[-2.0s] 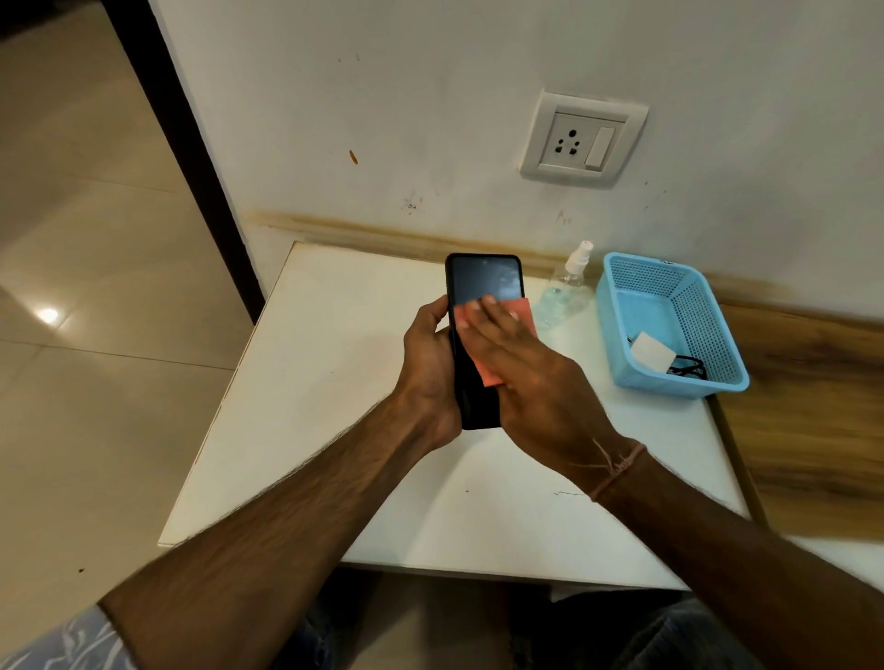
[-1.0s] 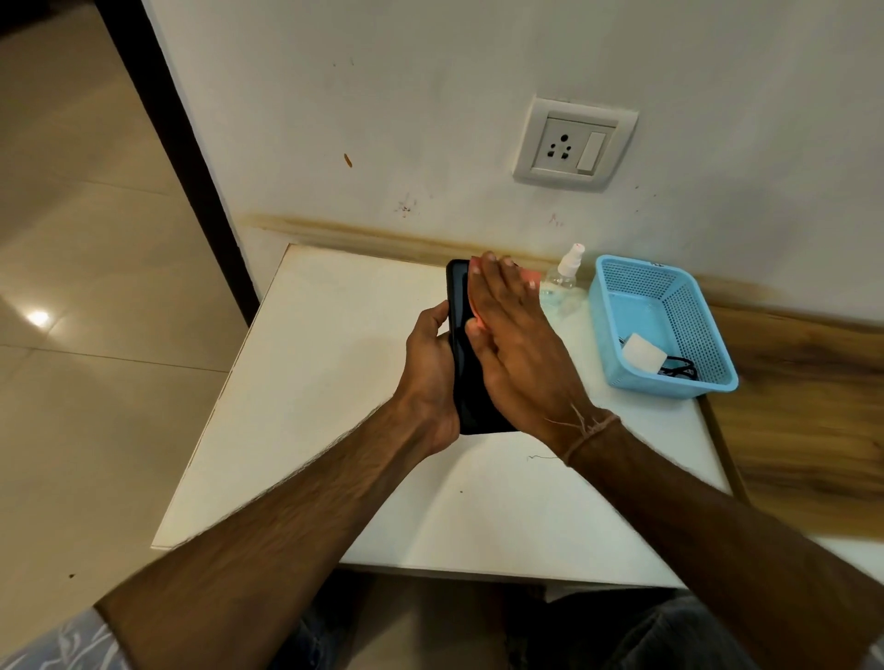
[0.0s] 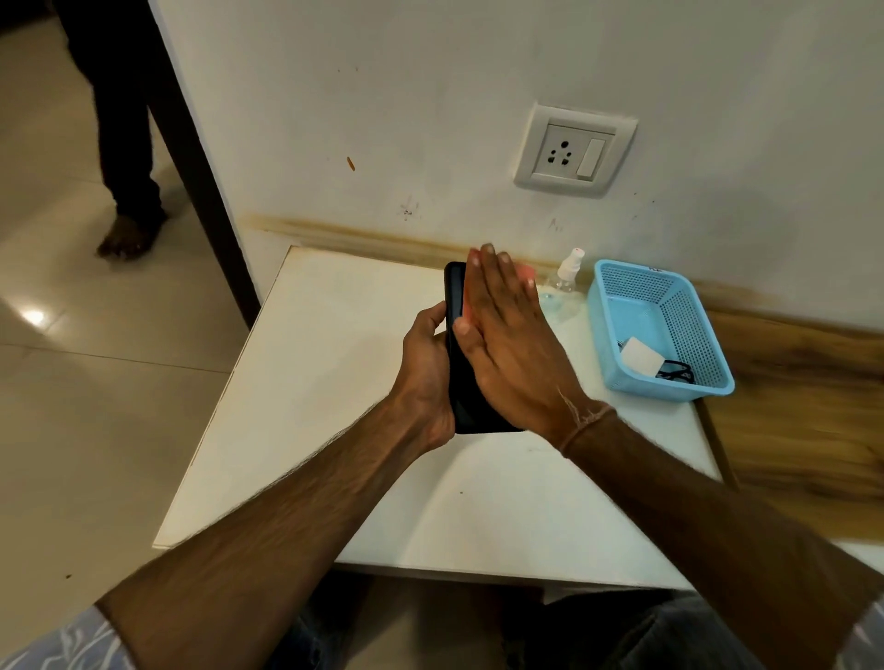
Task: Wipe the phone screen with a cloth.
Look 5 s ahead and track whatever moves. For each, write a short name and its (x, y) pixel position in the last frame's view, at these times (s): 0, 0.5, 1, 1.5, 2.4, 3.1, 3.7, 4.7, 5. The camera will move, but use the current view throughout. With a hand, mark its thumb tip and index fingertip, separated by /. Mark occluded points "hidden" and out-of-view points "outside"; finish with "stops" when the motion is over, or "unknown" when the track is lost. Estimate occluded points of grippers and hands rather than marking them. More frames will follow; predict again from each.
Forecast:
small orange-pink cloth: (501, 294) (514, 387) (506, 318) (512, 329) (513, 413) (487, 421) (498, 406) (494, 297) (482, 350)
right hand: (466, 326)/(481, 269) (491, 411)/(488, 352) (486, 349)/(491, 293) (485, 352)/(496, 293) (531, 448)/(493, 371) (503, 467)/(463, 380) (517, 433)/(472, 369) (475, 309)/(471, 260) (464, 385)/(458, 330)

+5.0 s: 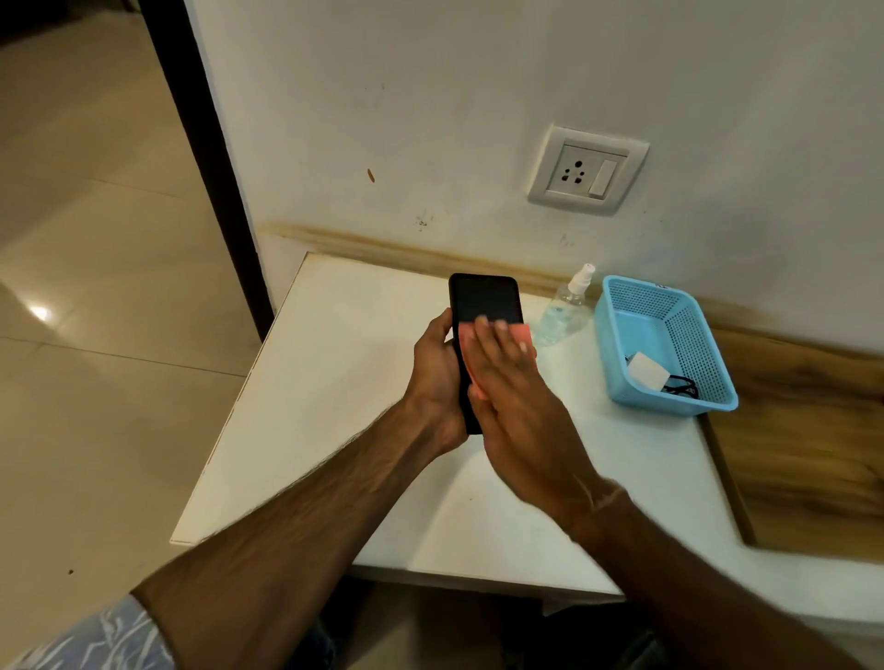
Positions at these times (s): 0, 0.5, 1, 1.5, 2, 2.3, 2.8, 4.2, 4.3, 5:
small orange-pink cloth: (497, 359) (517, 368) (534, 374) (540, 373) (516, 380) (514, 377) (500, 395) (499, 382) (500, 395) (510, 405)
right hand: (479, 393)/(474, 340) (489, 387)/(495, 333) (514, 394)/(509, 343) (524, 394)/(521, 343) (505, 397)/(496, 350) (498, 393)/(498, 346) (491, 417)/(479, 365) (499, 409)/(481, 370) (503, 424)/(480, 386) (518, 418)/(497, 400)

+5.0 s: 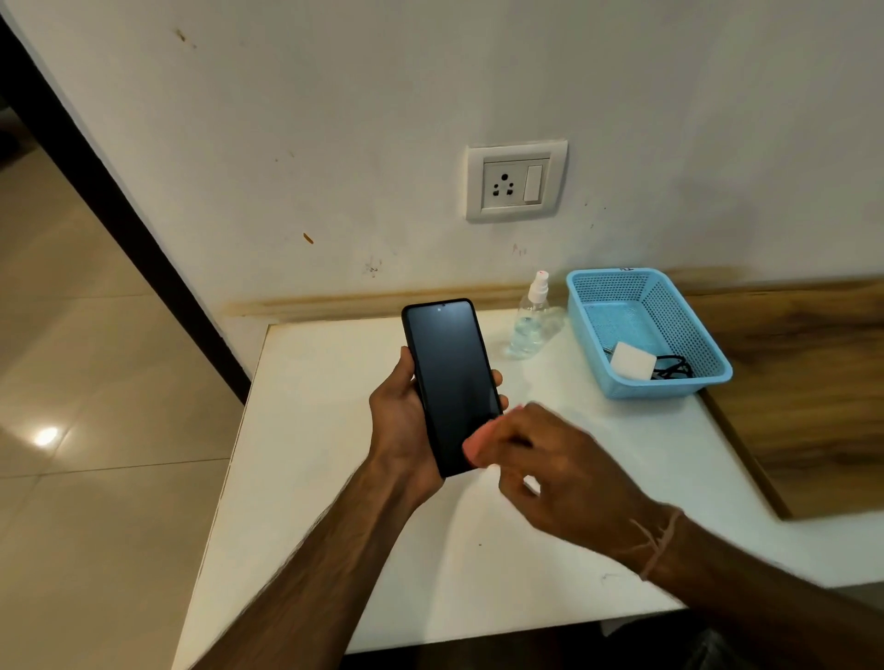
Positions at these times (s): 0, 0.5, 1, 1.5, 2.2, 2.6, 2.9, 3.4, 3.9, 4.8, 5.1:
small orange-pink cloth: (490, 441) (490, 447) (482, 462) (474, 457) (493, 406) (467, 440) (485, 396) (478, 391) (477, 384) (467, 359) (437, 341)
right hand: (501, 452)/(476, 438) (497, 472)/(470, 458) (488, 483)/(461, 466) (481, 482)/(450, 465) (520, 416)/(483, 406) (485, 460)/(454, 455) (498, 416)/(472, 395) (487, 416)/(465, 391) (498, 396)/(471, 380) (484, 359)/(462, 347) (445, 365)/(428, 349)

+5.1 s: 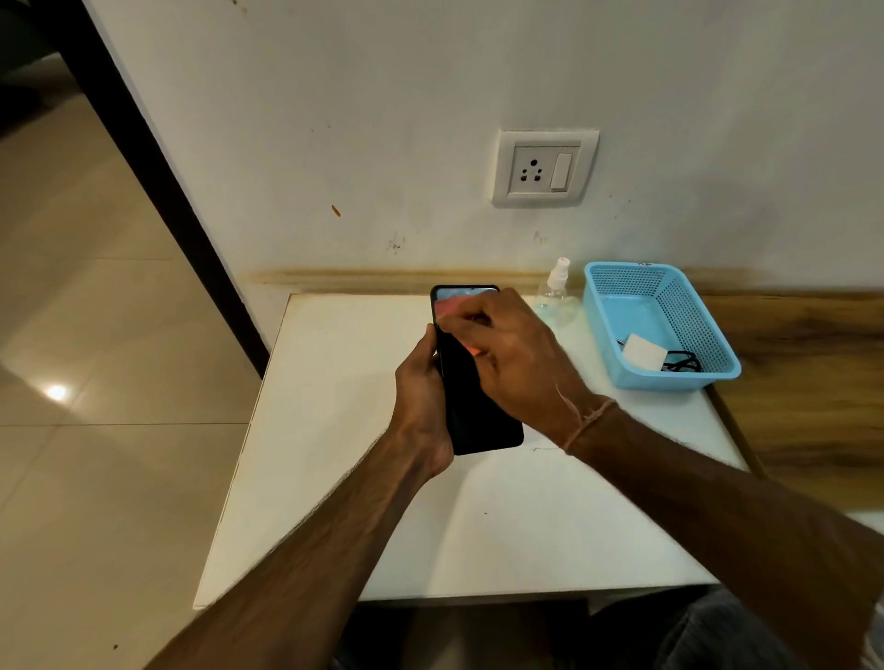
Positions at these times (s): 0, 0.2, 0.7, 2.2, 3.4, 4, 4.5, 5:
small orange-pink cloth: (460, 316) (505, 292) (481, 298) (505, 314) (487, 297) (502, 346) (498, 404) (469, 326)
right hand: (466, 340)/(451, 323) (514, 305)/(501, 284) (473, 315)/(464, 300) (505, 345)/(480, 291) (445, 325)/(466, 267) (488, 364)/(487, 310) (483, 429)/(478, 370) (446, 349)/(452, 297)

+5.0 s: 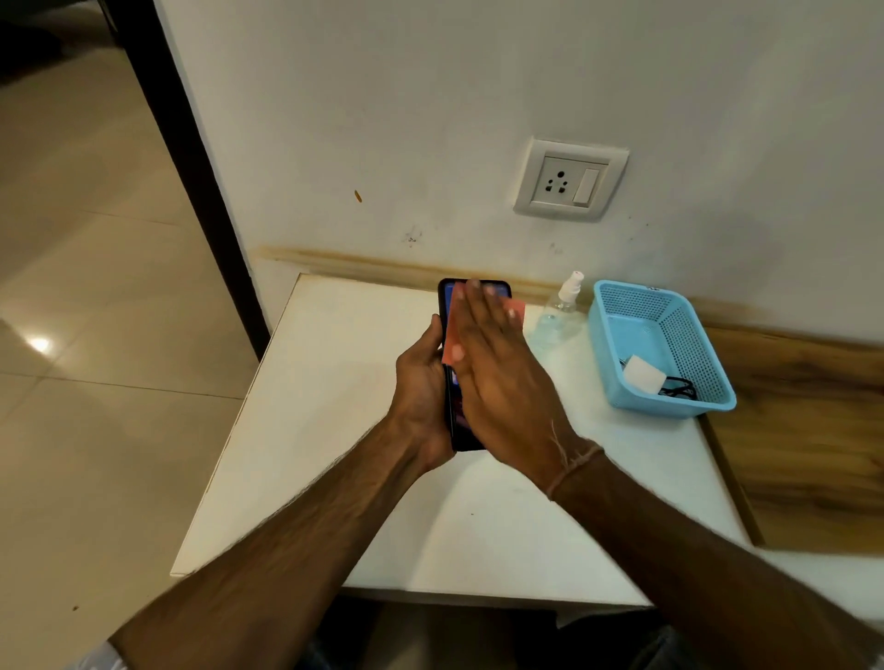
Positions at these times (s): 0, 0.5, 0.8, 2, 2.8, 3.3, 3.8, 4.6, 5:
black smartphone: (481, 365) (490, 367) (476, 363) (495, 375) (492, 378) (493, 378) (483, 373) (482, 367) (491, 370)
small orange-pink cloth: (482, 326) (501, 318) (472, 367) (514, 299) (479, 300) (483, 298) (460, 341) (474, 401) (493, 294)
left hand: (437, 318)/(497, 330) (448, 323)/(510, 338) (432, 318)/(501, 340) (456, 324)/(518, 348) (453, 330)/(510, 348) (458, 331)/(516, 351) (452, 330)/(504, 351) (447, 324)/(508, 351) (461, 326)/(518, 350)
right hand: (458, 345)/(467, 295) (479, 339)/(481, 286) (455, 401)/(449, 347) (524, 312)/(512, 288) (495, 317)/(472, 296) (513, 322)/(487, 298) (480, 364)/(454, 343) (486, 422)/(460, 401) (519, 312)/(495, 291)

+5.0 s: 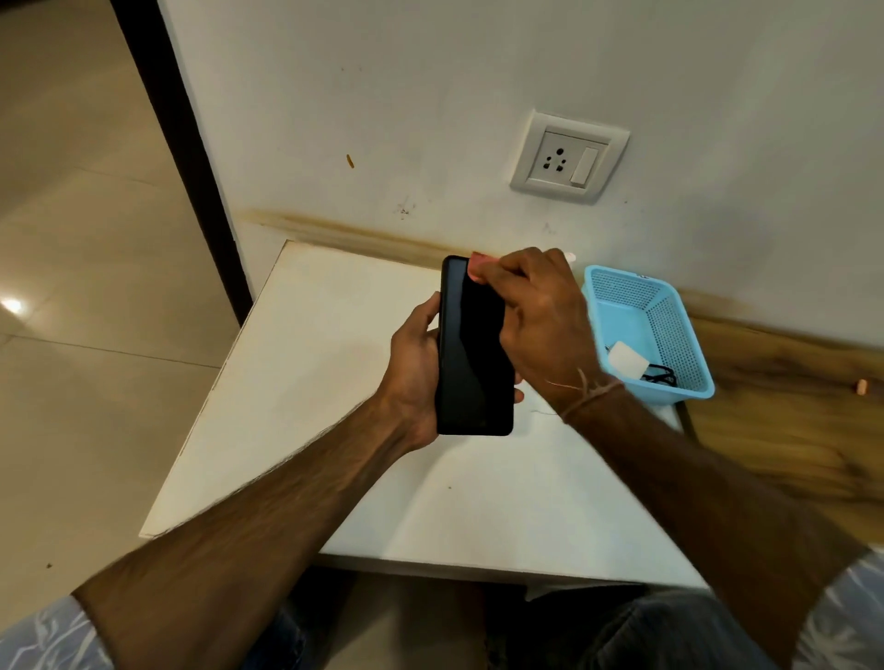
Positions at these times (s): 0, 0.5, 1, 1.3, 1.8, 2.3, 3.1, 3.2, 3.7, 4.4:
small orange-pink cloth: (483, 268) (469, 345) (446, 363) (480, 275) (501, 308) (512, 282) (500, 284) (515, 282) (490, 282) (517, 284)
left hand: (448, 299)/(505, 326) (441, 294)/(504, 327) (429, 300)/(482, 334) (444, 300)/(501, 328) (451, 309)/(502, 335) (450, 310)/(492, 334) (456, 311)/(493, 334) stops
right hand: (508, 288)/(485, 265) (483, 343)/(464, 327) (458, 381)/(447, 356) (498, 292)/(480, 269) (508, 331)/(498, 298) (512, 301)/(508, 279) (507, 302)/(507, 275) (516, 295)/(513, 270) (488, 305)/(482, 281) (518, 300)/(517, 276)

